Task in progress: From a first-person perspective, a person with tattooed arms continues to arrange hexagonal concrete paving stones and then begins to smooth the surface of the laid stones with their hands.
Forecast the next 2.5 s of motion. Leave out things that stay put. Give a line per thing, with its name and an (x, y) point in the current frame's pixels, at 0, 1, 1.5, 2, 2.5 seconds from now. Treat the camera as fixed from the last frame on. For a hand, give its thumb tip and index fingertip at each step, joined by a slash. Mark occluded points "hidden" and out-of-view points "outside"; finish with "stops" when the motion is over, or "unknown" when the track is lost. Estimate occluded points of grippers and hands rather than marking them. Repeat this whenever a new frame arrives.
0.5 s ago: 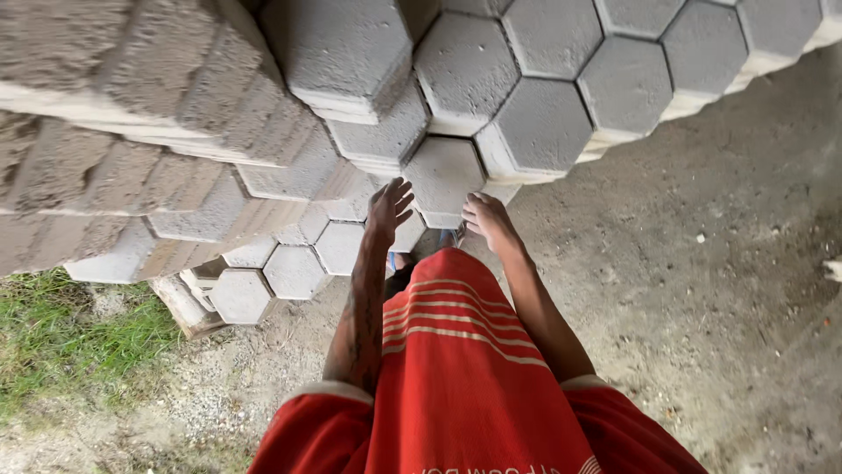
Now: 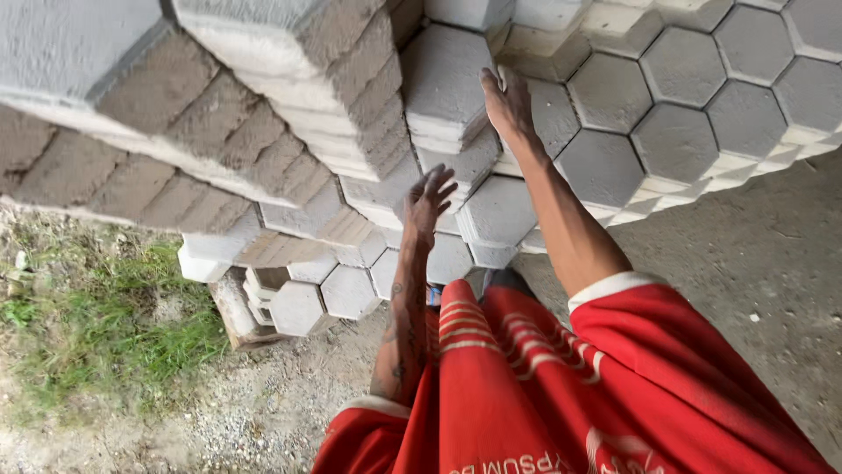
gray hexagonal concrete paver: (445, 75) (457, 92) (457, 95) (475, 104) (511, 223)
left hand: (436, 172)/(445, 165) (451, 132)/(415, 130) (453, 134)/(414, 127) (455, 139)/(424, 119) (489, 237)/(465, 217)
right hand: (488, 70)/(497, 63) (502, 61)/(500, 38) (499, 58)/(505, 37) (518, 107)/(535, 77) (542, 223)/(561, 212)

